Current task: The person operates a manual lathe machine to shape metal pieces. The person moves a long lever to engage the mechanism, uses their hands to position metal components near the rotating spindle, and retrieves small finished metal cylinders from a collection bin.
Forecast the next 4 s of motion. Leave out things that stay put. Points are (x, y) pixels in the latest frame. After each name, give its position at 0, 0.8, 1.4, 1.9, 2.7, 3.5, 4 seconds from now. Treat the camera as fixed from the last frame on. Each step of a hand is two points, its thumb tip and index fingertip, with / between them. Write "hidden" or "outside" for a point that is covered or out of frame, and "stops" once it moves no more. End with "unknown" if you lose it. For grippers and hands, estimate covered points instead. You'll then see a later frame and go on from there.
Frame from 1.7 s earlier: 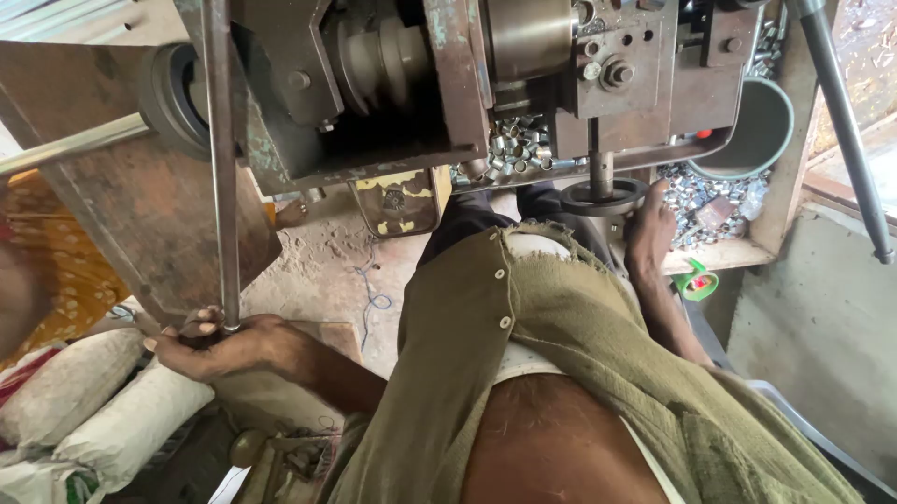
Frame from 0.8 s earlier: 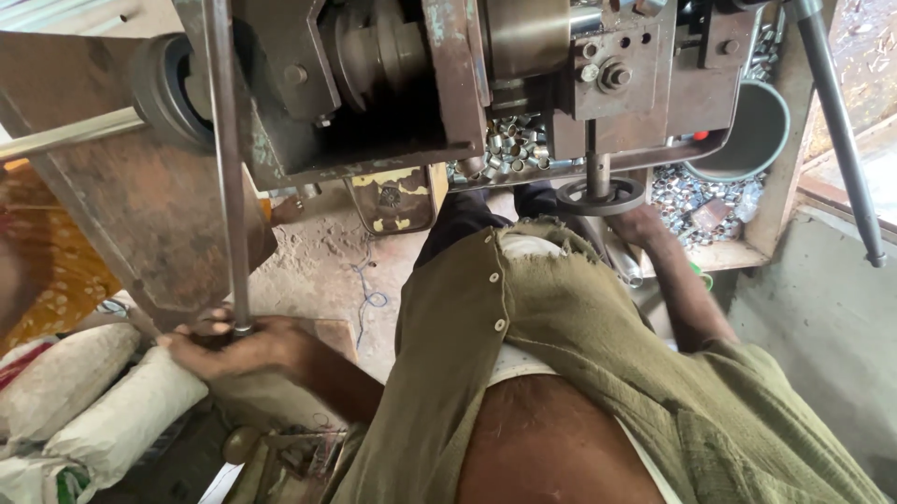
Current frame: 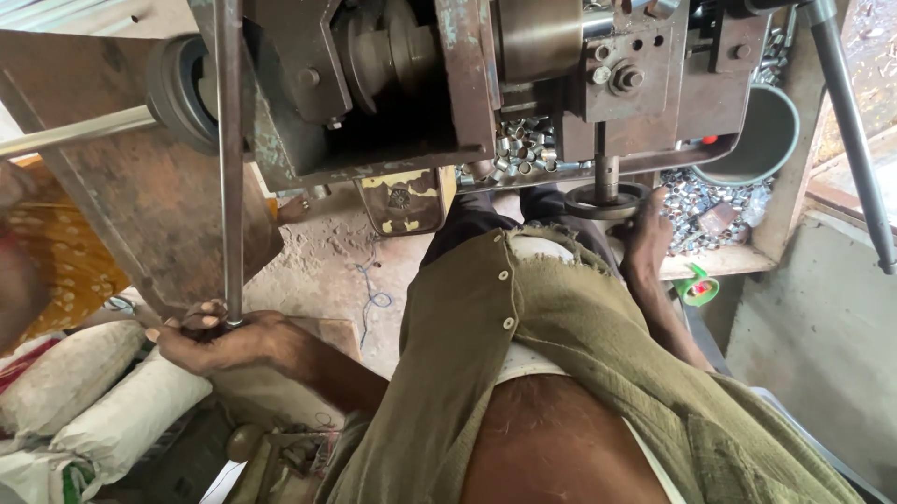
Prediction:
left hand: (162, 340)/(147, 309) (163, 340)/(185, 324) (169, 335)/(187, 327) (159, 338)/(182, 327) (157, 343)/(177, 324) (168, 340)/(157, 314) (153, 342)/(179, 329)
right hand: (662, 195)/(620, 213) (614, 213)/(610, 208) (573, 212)/(576, 210) (625, 229)/(608, 225) (678, 190)/(641, 230) (629, 219)/(618, 220) (589, 206)/(587, 211)

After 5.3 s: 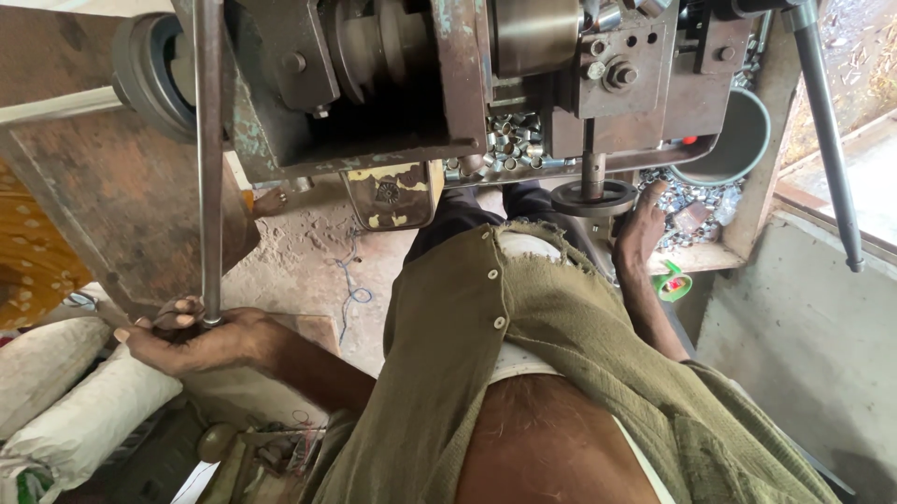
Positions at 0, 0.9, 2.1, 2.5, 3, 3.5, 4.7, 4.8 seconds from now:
long steel lever: (210, 155) (230, 159) (217, 152) stops
left hand: (125, 337)/(148, 318) (152, 332)/(140, 335) (132, 336)/(137, 306) (138, 335)/(162, 326) (137, 331)/(148, 318) (139, 335)/(124, 309) (134, 339)/(156, 318) (137, 339)/(155, 316)
right hand: (662, 186)/(625, 220) (589, 201)/(573, 198) (672, 194)/(627, 221) (618, 201)/(596, 227) (585, 235)/(569, 239) (547, 228)/(543, 212) (672, 184)/(633, 220) (665, 190)/(621, 220)

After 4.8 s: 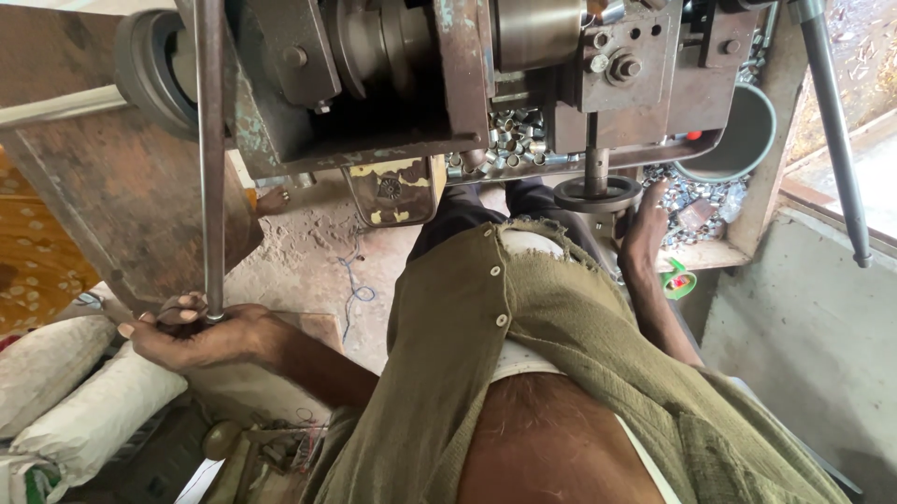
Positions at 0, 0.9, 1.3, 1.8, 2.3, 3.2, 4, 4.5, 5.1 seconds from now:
left hand: (139, 337)/(157, 315) (157, 333)/(147, 303) (137, 333)/(123, 302) (136, 331)/(125, 304) (124, 331)/(154, 317) (189, 303)/(143, 320) (131, 328)/(148, 306) (139, 330)/(119, 301) (136, 331)/(156, 317)
right hand: (666, 187)/(622, 217) (589, 201)/(581, 190) (592, 202)/(590, 200) (666, 185)/(614, 202) (640, 186)/(610, 215) (595, 201)/(582, 193) (660, 185)/(614, 199) (674, 180)/(630, 212) (619, 209)/(607, 215)

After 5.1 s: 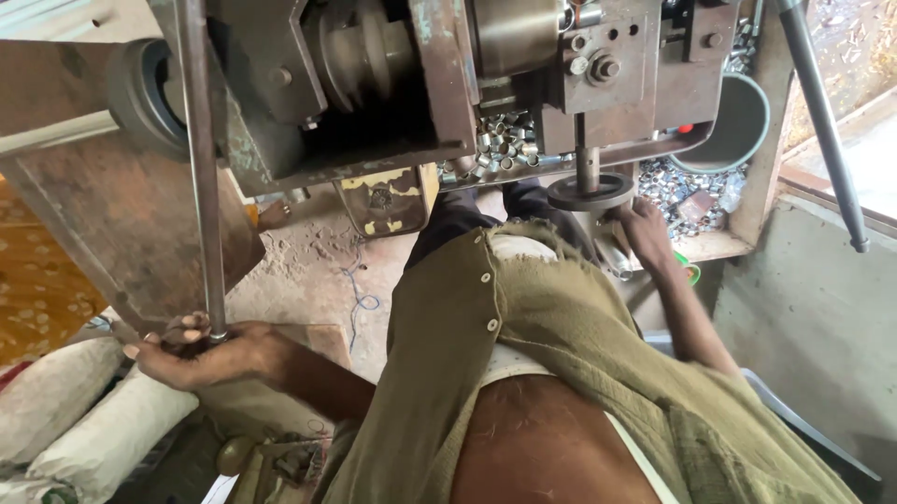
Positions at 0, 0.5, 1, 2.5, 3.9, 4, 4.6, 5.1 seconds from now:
left hand: (137, 351)/(156, 336) (137, 356)/(166, 345) (128, 352)/(154, 334) (140, 349)/(159, 336) (134, 355)/(157, 335) (136, 353)/(158, 334) (139, 350)/(159, 337) (210, 326)/(161, 346)
right hand: (612, 207)/(601, 214) (575, 201)/(572, 197) (558, 212)/(553, 211) (589, 225)/(577, 225) (659, 176)/(621, 211) (659, 177)/(626, 214) (557, 194)/(545, 203) (580, 204)/(562, 193)

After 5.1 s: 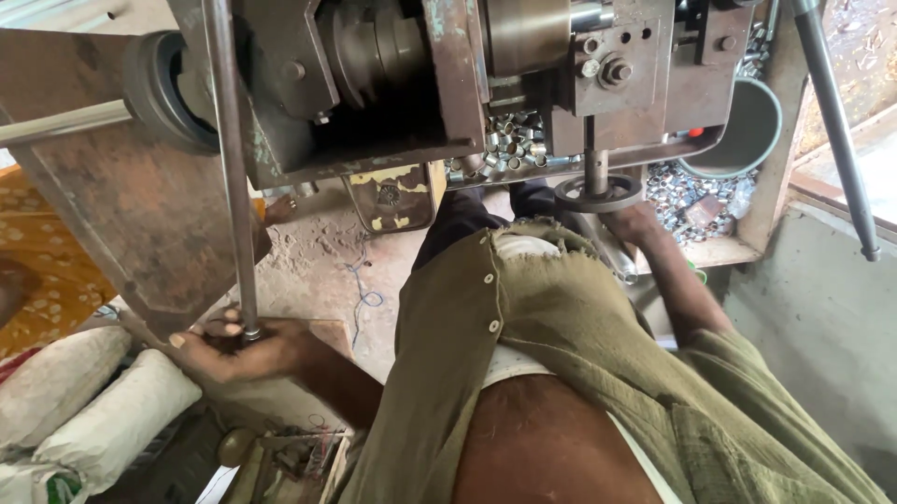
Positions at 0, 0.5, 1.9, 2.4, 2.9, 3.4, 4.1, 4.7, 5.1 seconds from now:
left hand: (231, 320)/(183, 338) (143, 343)/(172, 331) (156, 340)/(160, 317) (233, 317)/(189, 345) (154, 347)/(175, 326) (141, 341)/(168, 327) (147, 342)/(171, 329) (221, 312)/(179, 338) (146, 337)/(165, 319)
right hand: (595, 208)/(576, 197) (606, 204)/(601, 201) (570, 202)/(568, 200) (589, 203)/(577, 196) (606, 204)/(600, 199) (668, 184)/(620, 205) (585, 210)/(590, 204) (587, 207)/(572, 200) (591, 226)/(584, 228)

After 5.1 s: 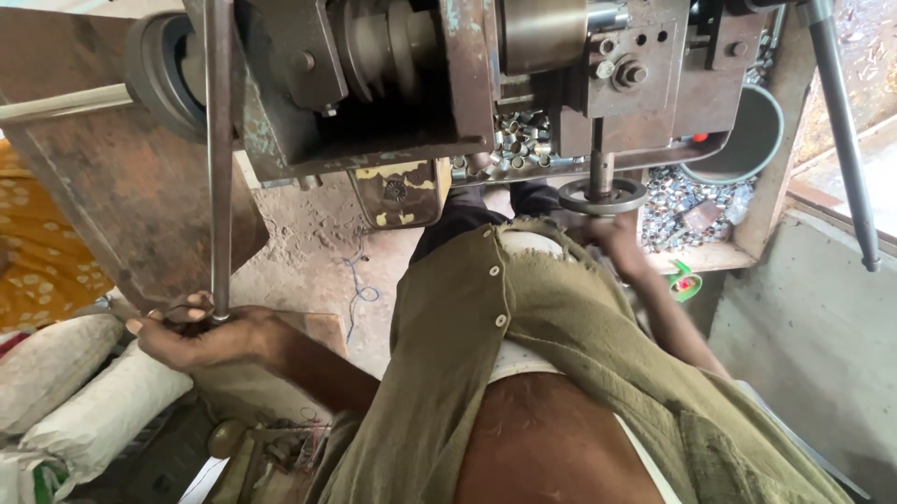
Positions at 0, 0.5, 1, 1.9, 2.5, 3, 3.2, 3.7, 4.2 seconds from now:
long steel lever: (220, 151) (218, 154) (220, 152) (241, 155) (219, 154) (221, 152) (220, 151) (217, 148) (225, 153)
left hand: (143, 330)/(163, 311) (136, 334)/(162, 322) (144, 333)/(169, 319) (226, 305)/(187, 333) (133, 336)/(158, 322) (141, 337)/(164, 323) (136, 336)/(165, 323) (144, 332)/(158, 313) (205, 302)/(164, 329)
right hand: (592, 227)/(584, 229) (642, 193)/(610, 215) (659, 186)/(624, 213) (600, 201)/(591, 201) (565, 222)/(562, 211) (673, 190)/(634, 228) (678, 189)/(636, 223) (574, 205)/(570, 210) (582, 213)/(575, 199)

